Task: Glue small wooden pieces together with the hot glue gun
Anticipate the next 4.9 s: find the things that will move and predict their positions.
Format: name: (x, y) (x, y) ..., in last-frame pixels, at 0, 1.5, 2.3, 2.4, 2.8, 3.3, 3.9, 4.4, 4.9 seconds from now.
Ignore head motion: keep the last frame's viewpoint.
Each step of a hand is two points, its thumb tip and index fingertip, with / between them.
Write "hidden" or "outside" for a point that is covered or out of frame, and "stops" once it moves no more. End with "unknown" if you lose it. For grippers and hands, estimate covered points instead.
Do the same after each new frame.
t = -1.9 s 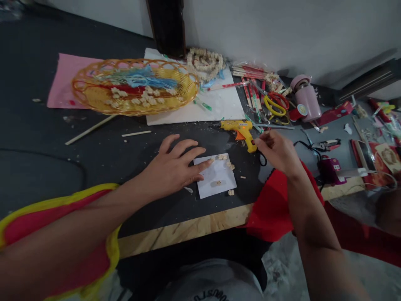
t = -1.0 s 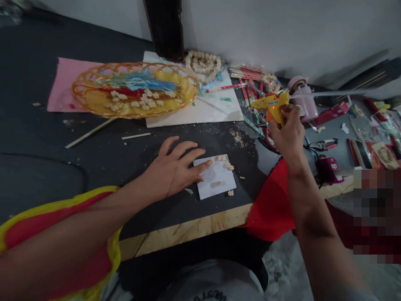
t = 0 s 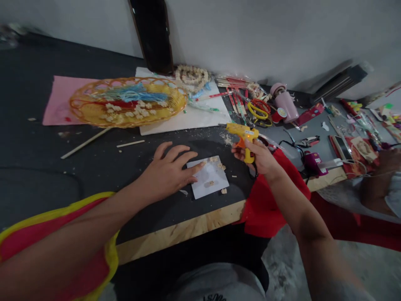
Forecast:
yellow hot glue gun: (245, 136) (234, 155) (234, 156) (235, 156) (237, 153) (243, 128) (237, 124) stops
right hand: (245, 140)/(241, 141) (240, 161)/(236, 169) (239, 163)/(236, 172) (239, 164)/(236, 173) (240, 157)/(236, 169) (246, 127)/(247, 135) (238, 122)/(240, 133) (244, 127)/(249, 138) (215, 161)/(211, 160)

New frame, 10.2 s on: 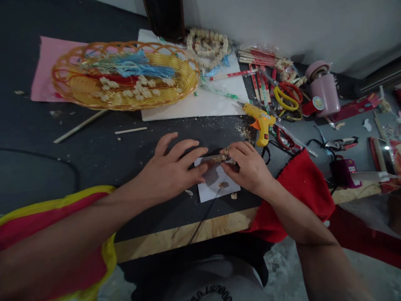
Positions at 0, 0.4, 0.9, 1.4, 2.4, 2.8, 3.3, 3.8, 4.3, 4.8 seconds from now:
left hand: (203, 175)/(205, 166) (203, 175)/(207, 165) (203, 174)/(206, 165) (202, 174)/(209, 163) (201, 173)/(210, 164) (202, 174)/(209, 163) (201, 174)/(210, 164) (203, 176)/(209, 163) (204, 176)/(209, 164) (198, 168)/(209, 160)

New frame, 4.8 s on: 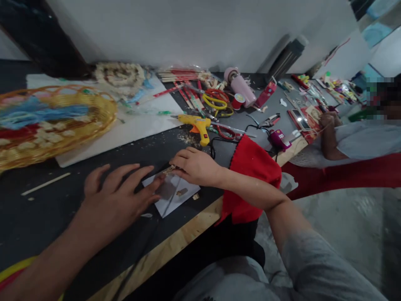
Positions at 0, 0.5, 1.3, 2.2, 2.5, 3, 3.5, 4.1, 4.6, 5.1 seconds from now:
yellow hot glue gun: (198, 125) (198, 125) (198, 125) (198, 125) (198, 125) (199, 124) (197, 124) (218, 126) (213, 127) (213, 104)
left hand: (150, 190)/(161, 179) (149, 189)/(160, 180) (156, 192)/(162, 181) (158, 194)/(162, 181) (155, 192)/(160, 184) stops
right hand: (170, 173)/(171, 167) (176, 168)/(174, 162) (191, 156)/(192, 159) (177, 168)/(175, 168) (180, 165)/(174, 162) (198, 141)/(207, 133) (198, 138)/(206, 129) (214, 144)/(216, 132) (213, 133)/(213, 131) (219, 106)/(211, 109)

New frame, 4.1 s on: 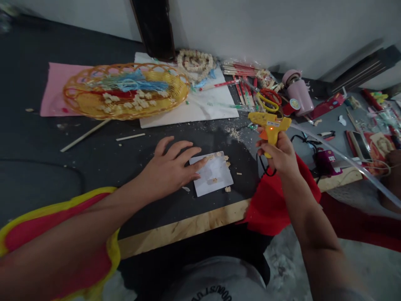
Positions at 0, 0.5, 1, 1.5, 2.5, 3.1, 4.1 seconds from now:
yellow hot glue gun: (270, 126) (264, 126) (273, 102) (262, 126) (309, 78) (247, 152) (246, 153)
right hand: (261, 143)/(266, 132) (266, 132)/(264, 130) (282, 106)/(269, 107) (263, 137)/(256, 131) (291, 94)/(294, 87) (252, 159)/(243, 167) (250, 162)/(244, 169)

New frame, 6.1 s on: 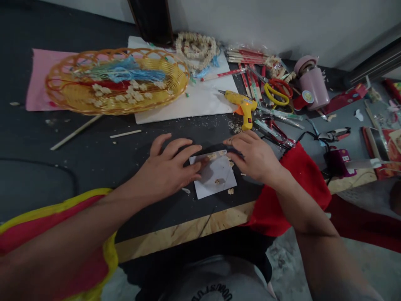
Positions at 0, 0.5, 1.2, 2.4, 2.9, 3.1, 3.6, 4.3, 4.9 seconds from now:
small wooden piece: hidden hidden hidden (230, 158) (230, 154) (225, 153) stops
right hand: (229, 152)/(225, 147) (222, 153)/(220, 154) (218, 156)/(218, 156) (233, 157)/(230, 155) (231, 155)/(230, 158) (228, 155)/(229, 157) (225, 158)/(228, 158) stops

